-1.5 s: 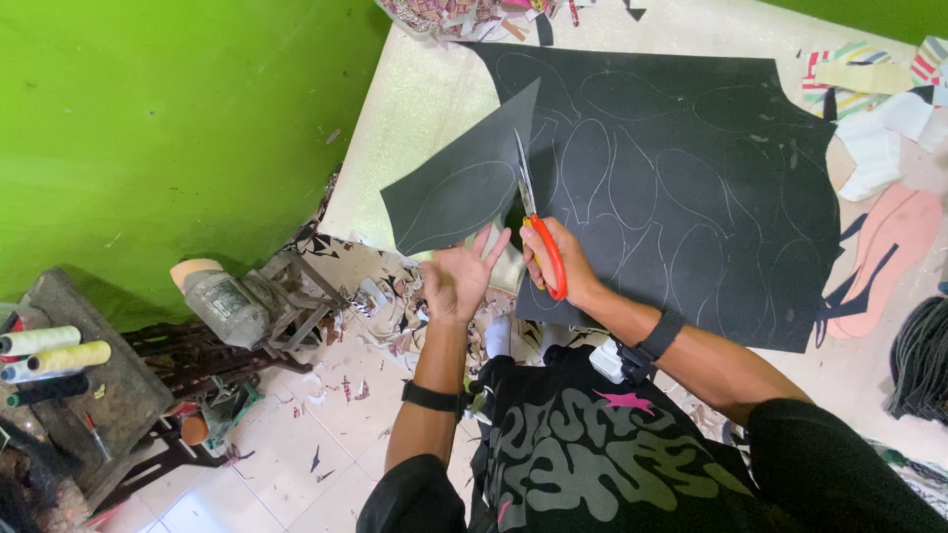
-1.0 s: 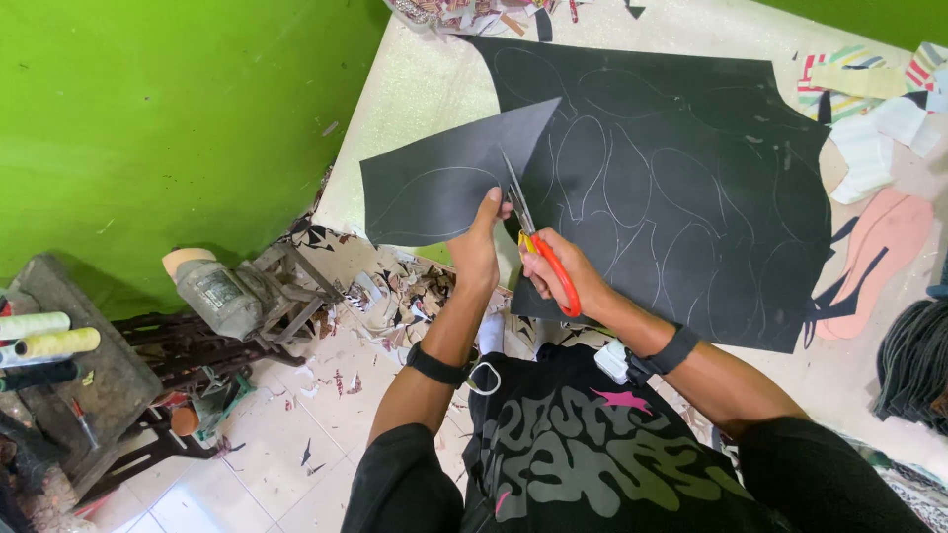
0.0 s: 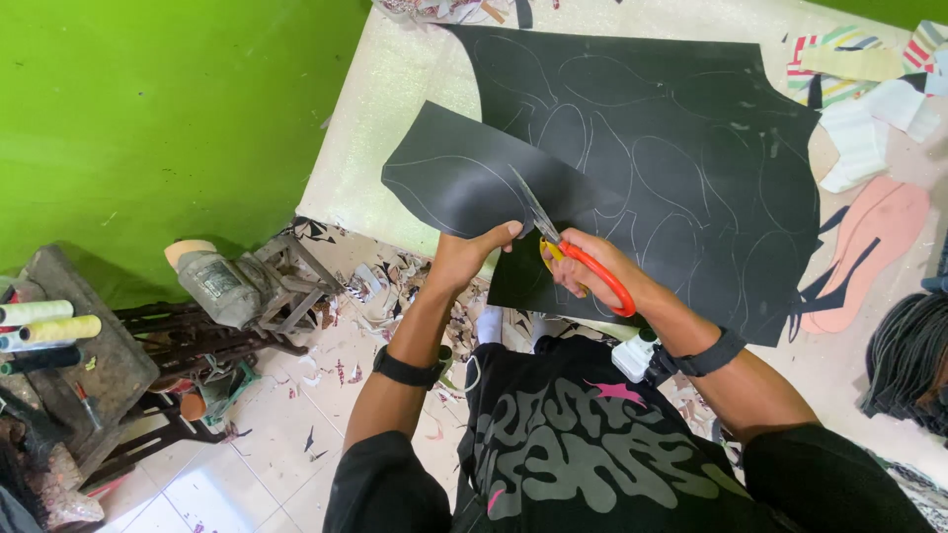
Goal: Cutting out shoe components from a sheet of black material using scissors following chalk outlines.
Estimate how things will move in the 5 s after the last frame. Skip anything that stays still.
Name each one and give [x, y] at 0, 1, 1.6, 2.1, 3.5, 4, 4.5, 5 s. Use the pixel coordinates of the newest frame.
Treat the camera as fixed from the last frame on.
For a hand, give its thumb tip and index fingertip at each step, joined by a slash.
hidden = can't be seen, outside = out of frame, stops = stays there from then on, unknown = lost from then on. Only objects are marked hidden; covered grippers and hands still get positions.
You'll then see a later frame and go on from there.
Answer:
scissors with orange and yellow handles: [557, 241] [556, 241] [523, 232] [518, 230] [516, 225] [519, 221] [518, 202] [545, 188]
small black piece with leaf-shaped chalk outline: [471, 178] [480, 173] [456, 173] [464, 181] [476, 220] [478, 224] [483, 225] [483, 211]
left hand: [515, 225]/[508, 215] [524, 251]/[517, 250] [483, 260]/[481, 249] [475, 267]/[477, 255] [462, 293]/[464, 288] [464, 295]/[464, 288] [467, 292]/[478, 279] [476, 278]/[479, 266]
right hand: [561, 264]/[555, 260] [560, 259]/[558, 265] [521, 252]/[519, 257] [515, 245]/[511, 252] [513, 250]/[511, 236] [510, 241]/[522, 240] [510, 220]/[513, 218] [529, 210]/[533, 205]

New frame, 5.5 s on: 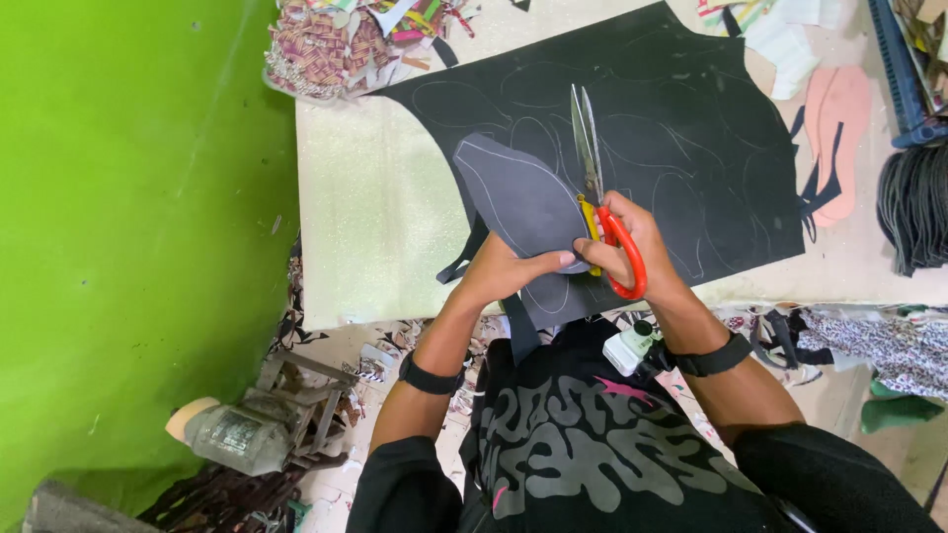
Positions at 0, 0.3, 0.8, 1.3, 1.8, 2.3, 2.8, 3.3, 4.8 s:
scissors with orange and yellow handles: [598, 201] [637, 192] [789, 172] [946, 164] [931, 226] [921, 281] [919, 274] [889, 270] [850, 271]
small black piece with leaf-shaped chalk outline: [523, 204] [546, 188] [660, 175] [832, 246] [752, 158] [782, 205] [775, 221] [769, 234] [759, 243]
left hand: [566, 258]/[561, 228] [579, 224]/[575, 203] [711, 202]/[696, 183] [786, 277]/[776, 268] [793, 206]/[765, 177] [871, 211]/[852, 190] [868, 221]/[844, 203] [874, 228]/[852, 214] [871, 230]/[852, 226]
right hand: [576, 245]/[598, 233] [608, 233]/[628, 223] [734, 213]/[759, 195] [902, 212]/[926, 182] [912, 259]/[902, 218] outside/[842, 263] outside/[837, 264] [921, 329]/[830, 261] [882, 324]/[803, 275]

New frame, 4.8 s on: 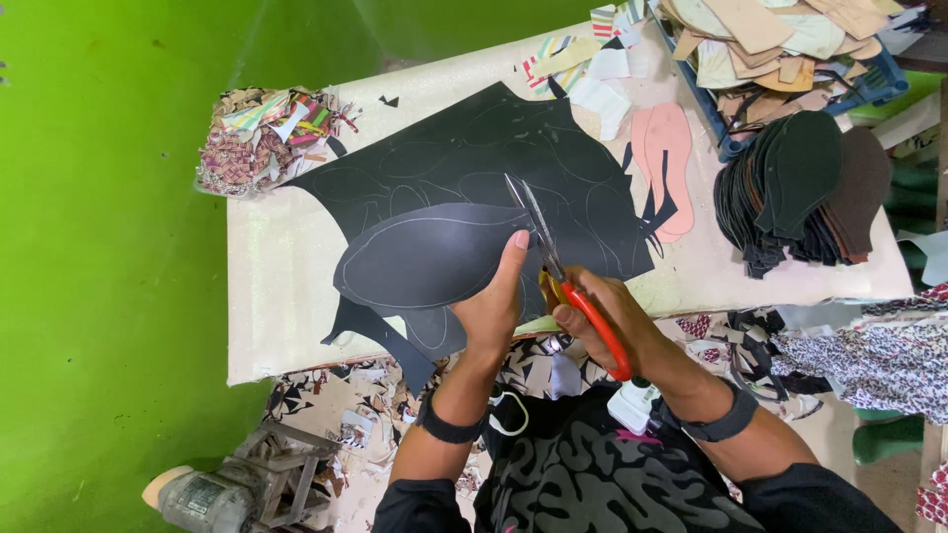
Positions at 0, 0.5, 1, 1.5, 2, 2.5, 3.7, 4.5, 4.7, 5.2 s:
scissors with orange and yellow handles: [558, 275] [560, 273] [560, 274] [557, 269] [554, 263] [600, 279] [448, 328] [401, 327] stops
small black piece with leaf-shaped chalk outline: [430, 258] [434, 258] [438, 261] [436, 260] [437, 248] [426, 210] [331, 222] [308, 231] stops
left hand: [520, 236]/[511, 235] [527, 239]/[521, 237] [530, 243]/[524, 242] [529, 243]/[524, 239] [524, 241]/[514, 238] [491, 238]/[489, 223] [372, 281]/[360, 266] [355, 289]/[340, 274] stops
right hand: [558, 314]/[552, 286] [567, 320]/[546, 289] [565, 320]/[549, 285] [554, 305]/[549, 292] [545, 294]/[553, 285] [601, 303]/[621, 296] [448, 356]/[442, 335] [396, 360]/[399, 335] [393, 361]/[398, 340] [395, 363]/[401, 348]

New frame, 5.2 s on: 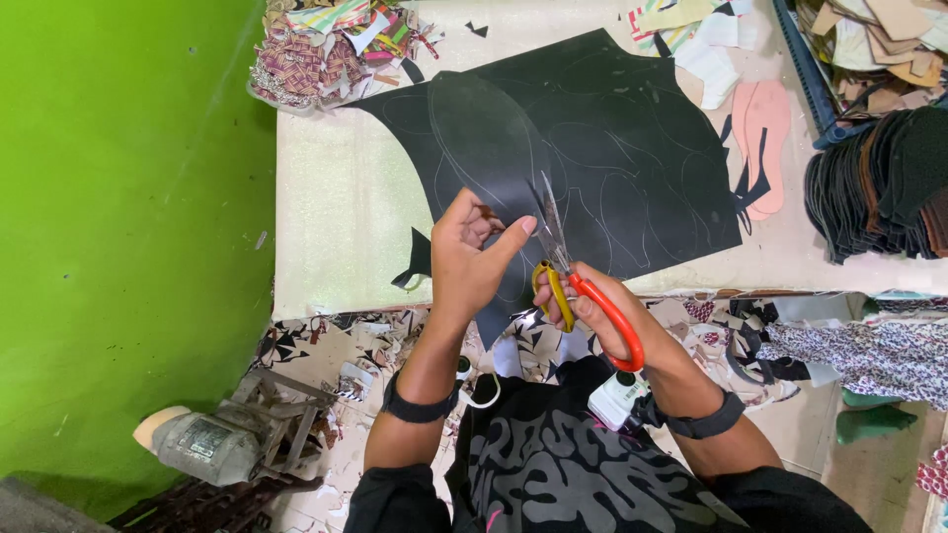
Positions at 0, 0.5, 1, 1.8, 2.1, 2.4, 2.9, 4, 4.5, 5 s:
scissors with orange and yellow handles: [564, 266] [563, 273] [563, 278] [566, 286] [565, 280] [566, 281] [566, 278] [563, 274] stops
small black piece with leaf-shaped chalk outline: [486, 147] [488, 144] [492, 151] [500, 159] [496, 151] [490, 154] [499, 150] [493, 166] stops
left hand: [531, 222]/[513, 203] [531, 226]/[515, 201] [534, 232]/[522, 206] [521, 221]/[523, 203] [522, 223]/[522, 203] [521, 222]/[522, 205] [525, 226]/[526, 209] [528, 228]/[530, 216] stops
right hand: [581, 303]/[545, 291] [579, 313]/[548, 300] [579, 317]/[545, 300] [590, 321]/[546, 305] [587, 308]/[547, 309] [585, 312]/[549, 313] [594, 304]/[544, 297] [585, 301]/[540, 296] [573, 291]/[540, 290] [578, 288]/[538, 288]

